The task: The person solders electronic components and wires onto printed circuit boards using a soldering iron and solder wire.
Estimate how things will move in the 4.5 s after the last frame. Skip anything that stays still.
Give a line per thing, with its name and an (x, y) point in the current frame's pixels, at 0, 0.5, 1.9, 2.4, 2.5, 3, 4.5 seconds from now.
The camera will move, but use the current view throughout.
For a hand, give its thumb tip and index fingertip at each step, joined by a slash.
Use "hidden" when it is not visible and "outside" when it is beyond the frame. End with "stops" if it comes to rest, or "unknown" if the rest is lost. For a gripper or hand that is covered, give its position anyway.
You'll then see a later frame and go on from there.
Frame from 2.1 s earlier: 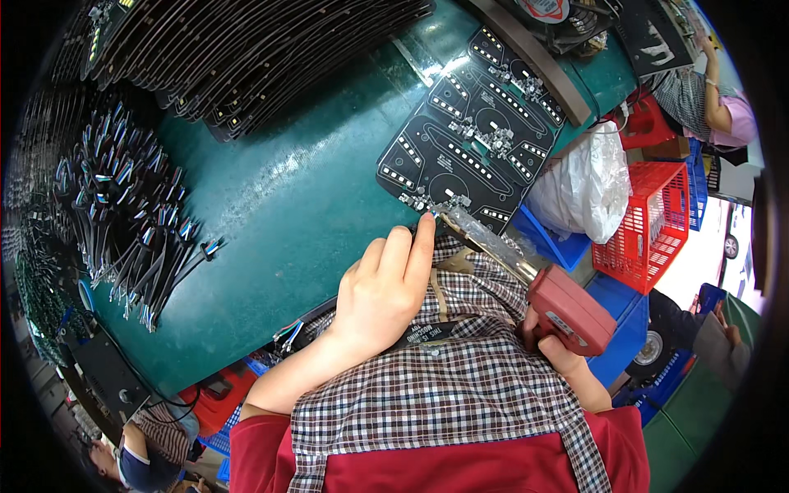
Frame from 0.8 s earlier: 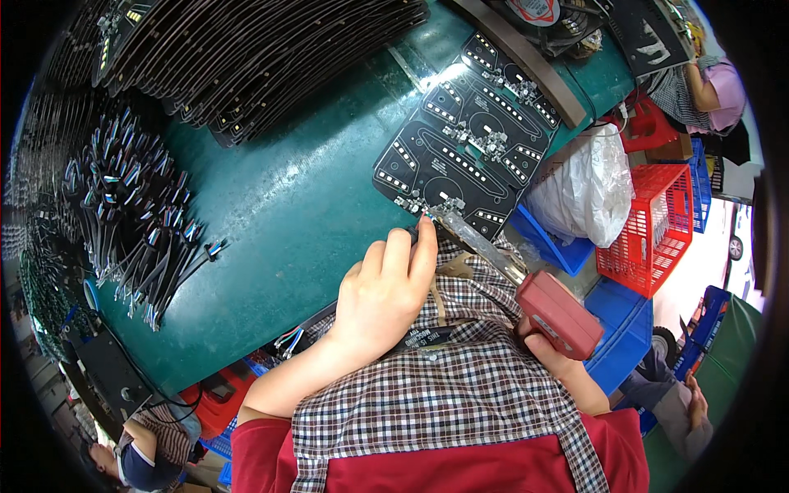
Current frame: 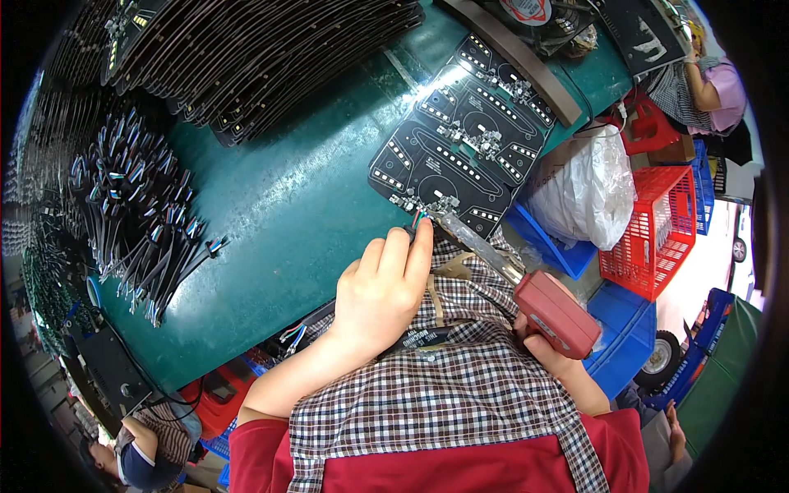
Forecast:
red soldering gun: (538, 296) (544, 299) (594, 259) (589, 239) (596, 243) (580, 244) (561, 254)
black cable with colored wires: (330, 311) (330, 309) (378, 289) stops
black cable with colored wires: hidden hidden hidden (237, 239) (290, 217) (366, 243) (366, 251)
left hand: (408, 263)/(421, 219) (410, 261)/(422, 225) (330, 251)/(323, 223) (263, 216)/(260, 187) (323, 194)/(326, 158) (437, 206)/(461, 162) (441, 208)/(462, 163)
right hand: (515, 342)/(531, 283) (521, 347)/(527, 292) (579, 306)/(561, 261) (576, 289)/(559, 245) (579, 293)/(565, 246) (567, 293)/(567, 230) (538, 298)/(550, 245)

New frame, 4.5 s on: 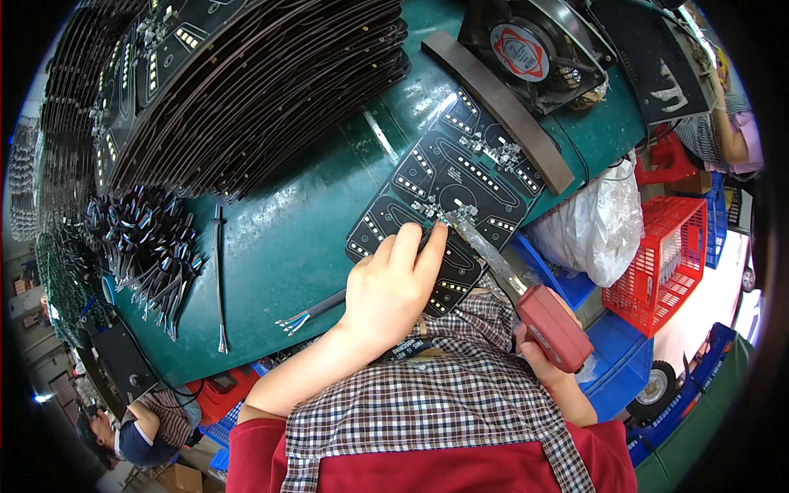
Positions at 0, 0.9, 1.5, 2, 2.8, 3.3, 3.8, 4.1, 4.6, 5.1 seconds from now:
red soldering gun: (539, 308) (554, 312) (540, 309) (553, 313) (562, 314) (578, 295) (590, 291) (597, 272) (582, 257) (568, 262)
black cable with colored wires: (345, 295) (346, 302) (348, 309) (348, 304) (351, 309) (385, 289) (385, 289) hidden hidden hidden
black cable with colored wires: (219, 280) (219, 280) (219, 280) (219, 280) (219, 280) (213, 285) (314, 243) (382, 234) (391, 237) (394, 241)
left hand: (415, 264)/(439, 225) (417, 265)/(439, 224) (422, 267)/(442, 227) (423, 265)/(441, 227) (430, 266)/(442, 227) (226, 227)/(218, 214) (339, 230)/(349, 195) (457, 212)/(477, 168) (452, 212)/(477, 167) (459, 211)/(473, 167)
right hand: (508, 347)/(529, 298) (525, 356)/(537, 301) (511, 349)/(526, 302) (524, 356)/(535, 298) (533, 360)/(542, 302) (556, 340)/(555, 296) (564, 337)/(561, 291) (575, 319)/(571, 271) (564, 307)/(566, 253) (545, 305)/(558, 256)

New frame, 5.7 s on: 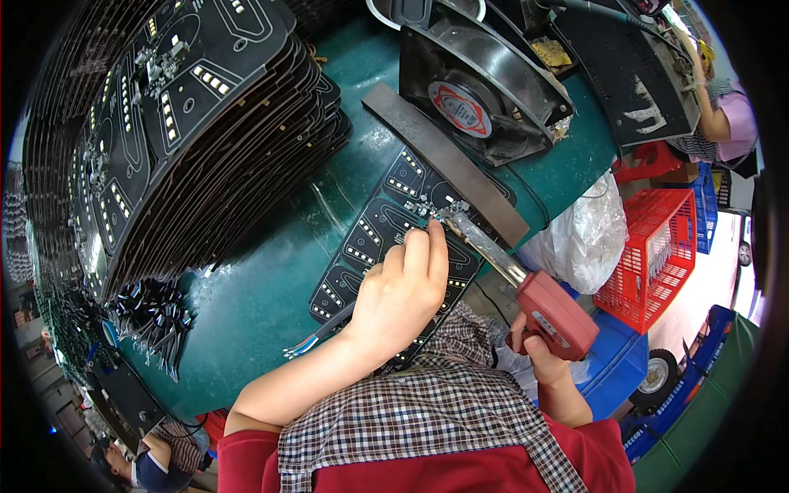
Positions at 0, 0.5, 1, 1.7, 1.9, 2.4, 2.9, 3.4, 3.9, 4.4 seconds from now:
red soldering gun: (541, 297) (544, 291) (511, 296) (517, 287) (519, 290) (517, 294) (518, 294) (515, 293) (515, 296) (543, 300)
black cable with colored wires: (350, 308) (350, 305) (340, 322) (341, 309) (340, 307) (337, 303) (338, 306) (335, 312) (338, 311) (347, 300)
right hand: (524, 341)/(524, 296) (530, 338)/(523, 300) (497, 336)/(511, 284) (501, 329)/(515, 277) (501, 331)/(513, 292) (497, 336)/(516, 285) (497, 337)/(515, 286) (494, 334)/(510, 285) (494, 340)/(511, 288) (529, 342)/(516, 318)

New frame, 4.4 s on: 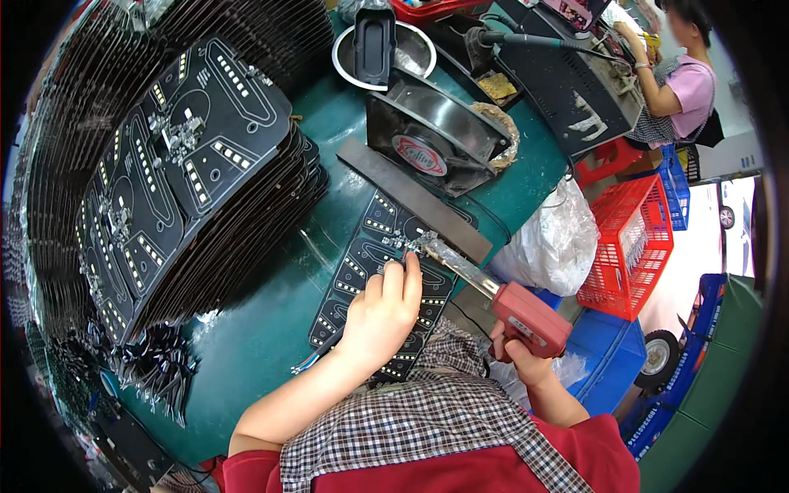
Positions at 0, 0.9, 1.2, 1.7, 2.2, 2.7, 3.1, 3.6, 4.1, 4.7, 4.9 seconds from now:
red soldering gun: (515, 306) (505, 305) (499, 308) (500, 309) (514, 308) (512, 307) (506, 308) (513, 309) (506, 317) (514, 301) (510, 301)
right hand: (508, 343)/(495, 326) (497, 342)/(493, 315) (485, 348)/(491, 302) (485, 351)/(494, 301) (492, 353)/(498, 303) (504, 344)/(496, 319) (495, 345)/(500, 313) (504, 351)/(498, 314) (487, 355)/(498, 308) (505, 346)/(496, 306) (501, 345)/(496, 300)

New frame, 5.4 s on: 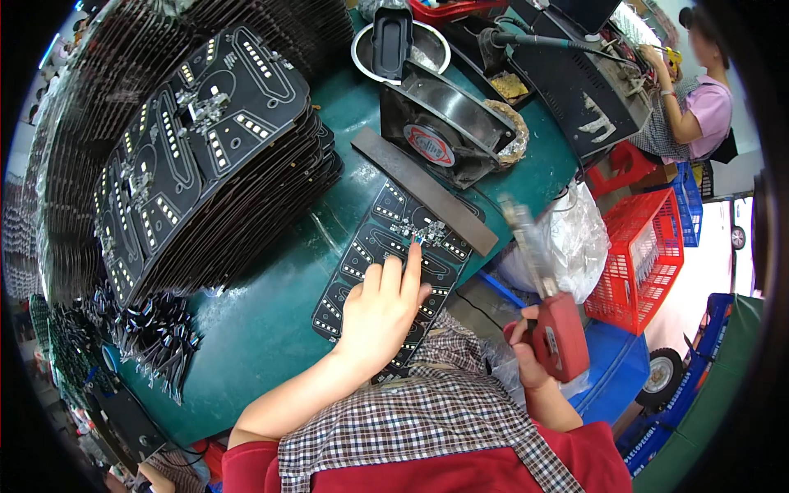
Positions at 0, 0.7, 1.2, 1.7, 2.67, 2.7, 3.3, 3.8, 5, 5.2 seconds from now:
red soldering gun: (558, 318) (542, 224) (539, 211) (531, 213) (513, 217) (513, 218) (532, 286) (408, 163) (338, 125) (287, 128)
black LED circuit board: (392, 263) (386, 322) (256, 425) hidden hidden hidden hidden hidden hidden hidden
black LED circuit board: (173, 142) (173, 142) (173, 142) (173, 142) (178, 162) (180, 160) (192, 148) (192, 146) (59, 312) (124, 391)
left hand: (414, 295)/(412, 248) (358, 399)/(376, 371) (258, 458)/(255, 451) (311, 421)/(306, 413) (159, 272)/(144, 255) (161, 269)/(144, 252) (198, 252)/(172, 218) (211, 235)/(179, 201) (98, 411)/(80, 408) (155, 459)/(145, 455)
right hand: (508, 351)/(537, 304) (507, 228)/(560, 213) (502, 217)/(557, 201) (497, 223)/(548, 205) (487, 228)/(532, 211) (488, 229)/(533, 212) (442, 300)/(560, 272) (438, 201)/(403, 125) (367, 164)/(321, 72) (336, 171)/(283, 85)

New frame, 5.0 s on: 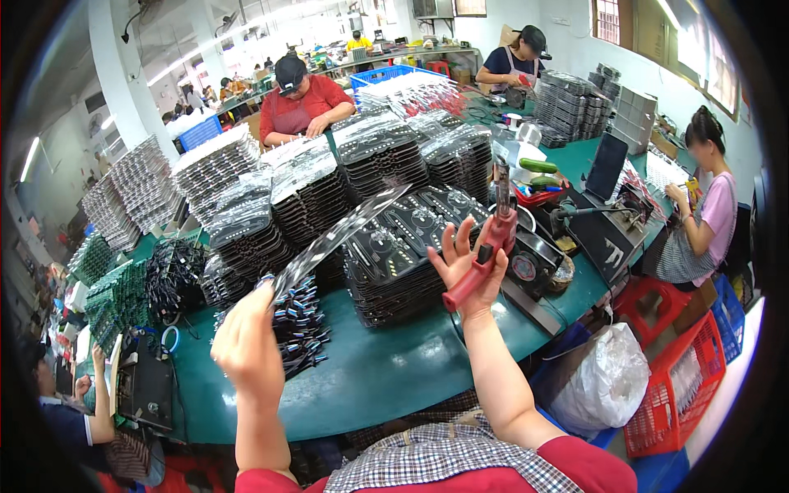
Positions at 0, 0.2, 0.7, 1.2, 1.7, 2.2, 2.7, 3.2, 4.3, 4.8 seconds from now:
red soldering gun: (494, 238) (476, 235) (620, 337) (583, 322) (573, 317) (598, 344) (597, 379) (542, 423) (529, 427) (532, 423)
black LED circuit board: (335, 237) (324, 311) (454, 359) (461, 359) (474, 340) (482, 339) stops
black cable with colored wires: hidden hidden hidden hidden hidden hidden (320, 376) (392, 407) stops
left hand: (261, 313)/(261, 293) (260, 386)/(259, 374) (426, 412)/(432, 398) (453, 418)/(467, 389) (491, 392)/(497, 358) (330, 362)/(322, 357) (353, 371)/(360, 359) (433, 400)/(447, 380) stops
right hand: (504, 253)/(490, 218) (493, 253)/(475, 219) (569, 351)/(631, 324) (549, 337)/(594, 315) (541, 336)/(586, 312) (574, 350)/(612, 334) (577, 409)/(580, 387) (517, 453)/(523, 429) (506, 458)/(521, 419) (513, 450)/(521, 422)

